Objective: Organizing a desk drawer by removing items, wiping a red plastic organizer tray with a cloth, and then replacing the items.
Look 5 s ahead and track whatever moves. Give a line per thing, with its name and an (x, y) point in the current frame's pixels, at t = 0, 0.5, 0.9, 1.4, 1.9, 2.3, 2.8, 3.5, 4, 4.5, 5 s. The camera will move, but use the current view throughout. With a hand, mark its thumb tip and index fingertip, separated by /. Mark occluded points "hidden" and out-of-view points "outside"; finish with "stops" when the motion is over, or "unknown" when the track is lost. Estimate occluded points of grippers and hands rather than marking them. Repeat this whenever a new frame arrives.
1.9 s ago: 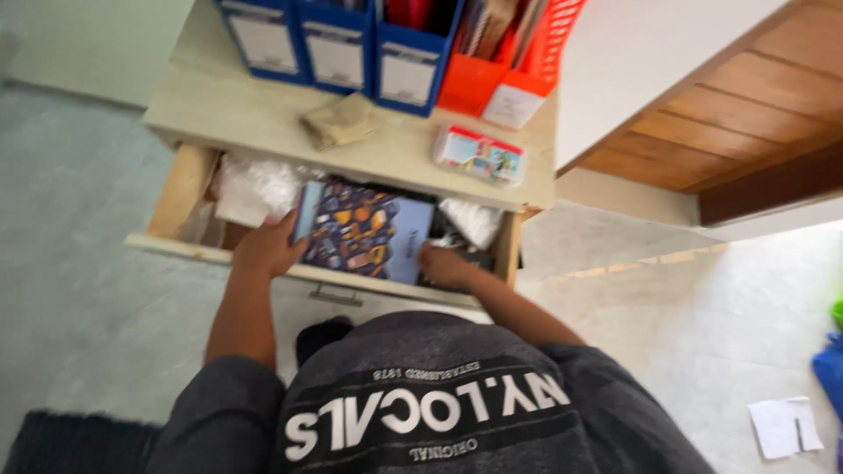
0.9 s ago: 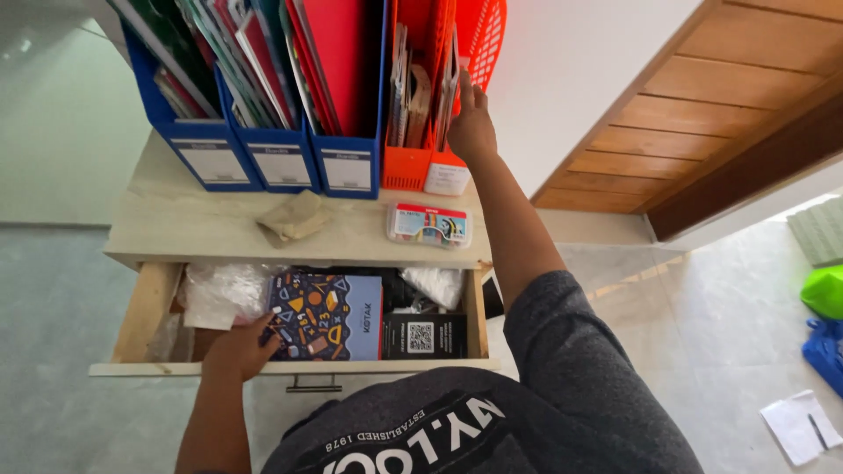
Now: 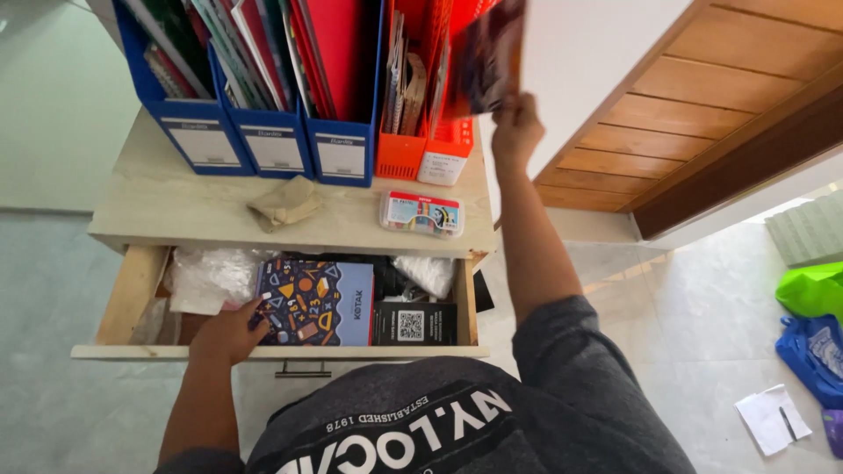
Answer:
orange WARPLANE notebook: (486, 59) (369, 230) (333, 300) (318, 304) stops
bunch of yellow and pink notebooks: (439, 90) (439, 90) (439, 90) (439, 90) (439, 90) (439, 90) (446, 86) (460, 79) (472, 70) (527, 124) (335, 306)
left hand: (267, 321)/(260, 298) (264, 315)/(257, 296) (259, 320)/(247, 295) (260, 323)/(252, 302) (261, 326)/(253, 301) (258, 325)/(257, 298) (257, 326)/(260, 299) (260, 325)/(259, 300) (252, 324)/(257, 299) (256, 323)/(254, 302) (247, 324)/(245, 297)
right hand: (514, 99)/(510, 104) (431, 175)/(420, 173) (337, 241)/(332, 222) (372, 320)/(373, 319) (415, 220)/(420, 214) (457, 100)/(454, 73) (459, 84)/(459, 77) (451, 93)/(477, 80) (501, 83)/(504, 98) (582, 129)/(580, 128) (344, 280)/(338, 272)

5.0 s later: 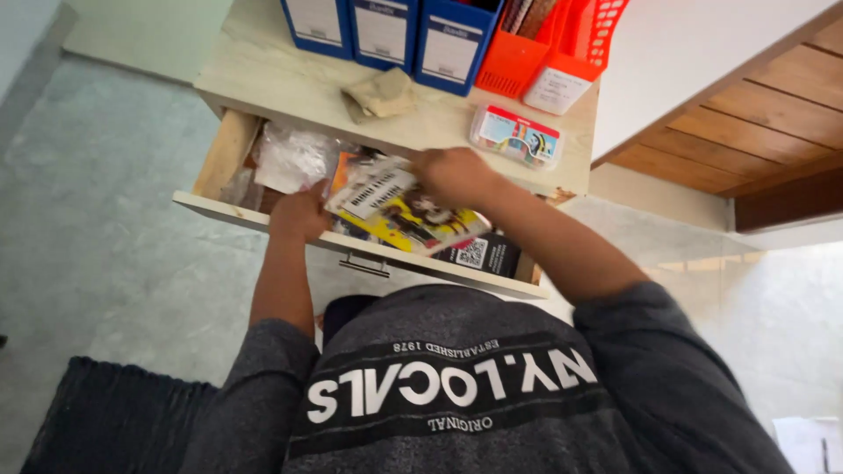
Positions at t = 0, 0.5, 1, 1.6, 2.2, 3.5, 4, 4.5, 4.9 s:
bunch of yellow and pink notebooks: (408, 211) (393, 205) (387, 213) stops
red plastic organizer tray: (577, 50) (577, 50) (577, 50) outside (651, 135) outside (15, 215) (225, 149) (305, 161)
beige folded cloth: (378, 96) (378, 96) (378, 96) (378, 96) (378, 96) (378, 96) (389, 131) (483, 247) (483, 264)
left hand: (324, 208)/(325, 183) (332, 201)/(329, 191) (340, 202)/(328, 186) (338, 206)/(328, 193) (341, 209)/(341, 187) outside/(33, 285) (10, 318)/(38, 303) (194, 208)/(209, 177) (291, 203)/(287, 174)
right hand: (428, 183)/(424, 174) (451, 227)/(461, 227) (504, 155)/(512, 144) (592, 99)/(605, 89) (535, 232)/(538, 230) (343, 125)/(355, 69) (371, 158)/(377, 147) (495, 259)/(505, 235) (494, 270)/(514, 263)

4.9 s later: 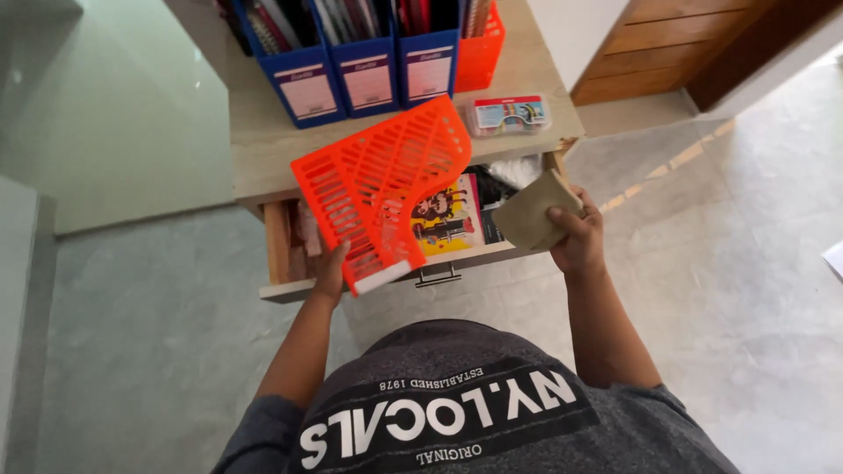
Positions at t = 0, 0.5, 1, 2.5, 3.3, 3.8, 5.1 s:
red plastic organizer tray: (378, 188) (394, 182) (389, 160) (366, 167) (371, 163) (386, 169) (396, 177)
beige folded cloth: (536, 213) (461, 223) (395, 232) (375, 152) (449, 229) (489, 250) (438, 148)
left hand: (364, 237)/(342, 220) (370, 247)/(346, 205) (385, 244)/(379, 232) (320, 191)/(323, 147) (321, 170)/(313, 132) (339, 177)/(333, 136) (349, 197)/(345, 139)
right hand: (553, 209)/(565, 196) (474, 234)/(480, 206) (392, 249)/(390, 215) (360, 158)/(353, 137) (435, 239)/(455, 216) (482, 265)/(489, 255) (423, 157)/(420, 124)

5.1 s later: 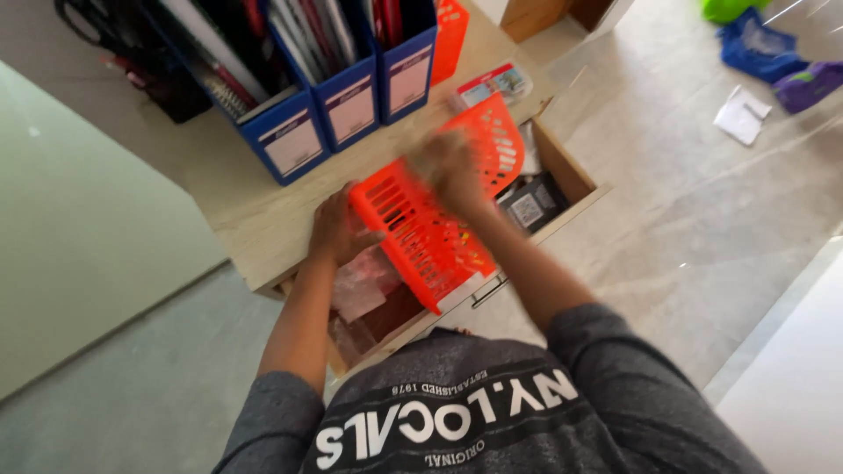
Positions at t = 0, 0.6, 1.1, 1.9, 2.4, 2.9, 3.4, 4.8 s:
red plastic organizer tray: (437, 204) (431, 196) (433, 200) (435, 184) (430, 192) (435, 185) (434, 181) (440, 179)
beige folded cloth: (437, 155) (391, 184) (427, 139) (399, 224) (482, 277) (453, 288) (443, 279) (408, 241)
left hand: (386, 241)/(354, 184) (385, 241)/(354, 186) (384, 237)/(355, 183) (357, 200)/(357, 179) (377, 213)/(353, 185) (377, 214)/(352, 187) (377, 216)/(353, 187) (367, 214)/(358, 177)
right hand: (434, 171)/(423, 140) (399, 193)/(389, 166) (431, 165)/(422, 126) (393, 251)/(380, 227) (471, 304)/(466, 272) (445, 302)/(435, 277) (439, 296)/(425, 273) (404, 266)/(392, 234)

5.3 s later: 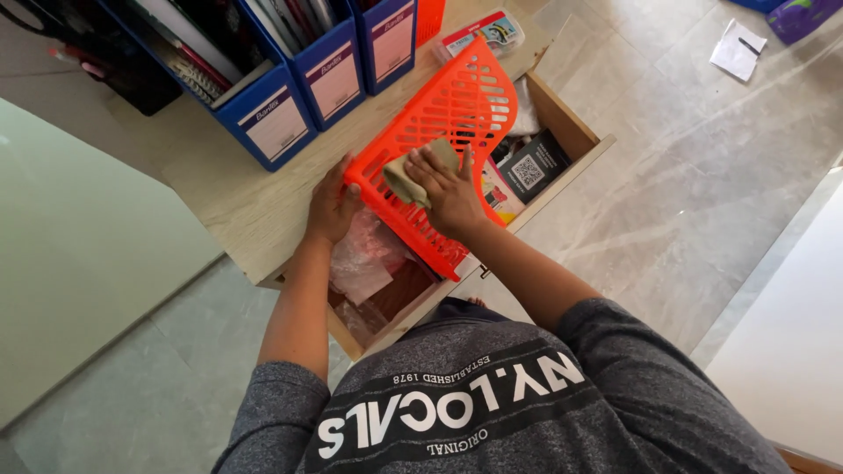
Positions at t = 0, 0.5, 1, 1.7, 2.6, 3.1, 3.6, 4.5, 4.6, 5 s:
red plastic organizer tray: (432, 155) (434, 151) (434, 155) (430, 162) (428, 176) (424, 182) (426, 179) stops
beige folded cloth: (419, 172) (409, 159) (415, 152) (485, 168) (509, 140) (490, 79) (422, 120) (502, 103) (509, 103) (464, 88)
left hand: (355, 188)/(352, 153) (382, 207)/(354, 156) (387, 210)/(352, 163) (381, 198)/(336, 160) (376, 192)/(339, 164) stops
right hand: (419, 189)/(397, 168) (401, 192)/(394, 153) (416, 180)/(401, 156) (491, 194)/(472, 167) (506, 169)/(491, 132) (488, 111)/(485, 64) (421, 134)/(406, 108) (495, 124)/(492, 86) (501, 124)/(500, 89) (468, 110)/(454, 78)

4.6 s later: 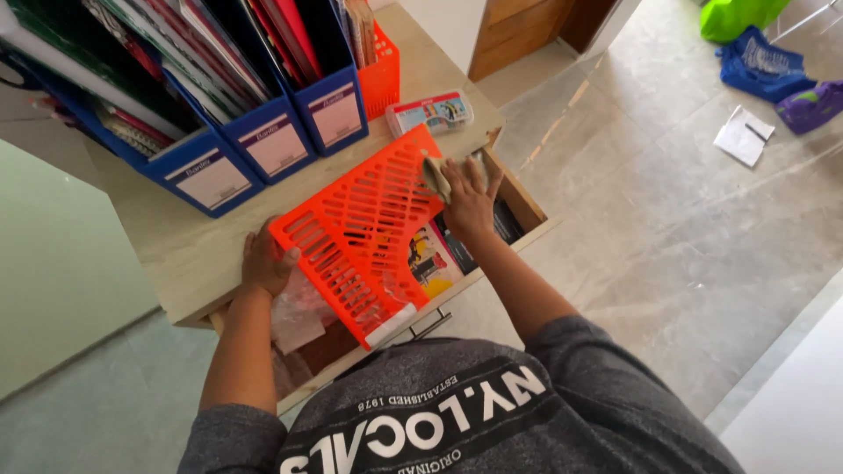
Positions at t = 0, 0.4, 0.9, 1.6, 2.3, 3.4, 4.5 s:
beige folded cloth: (449, 176) (402, 160) (392, 167) (378, 176) (373, 185) (443, 215) (382, 213)
right hand: (441, 194)/(440, 163) (407, 179)/(393, 150) (391, 187)/(385, 157) (384, 194)/(370, 169) (378, 204)/(365, 180) (442, 228)/(442, 204) (385, 227)/(373, 205)

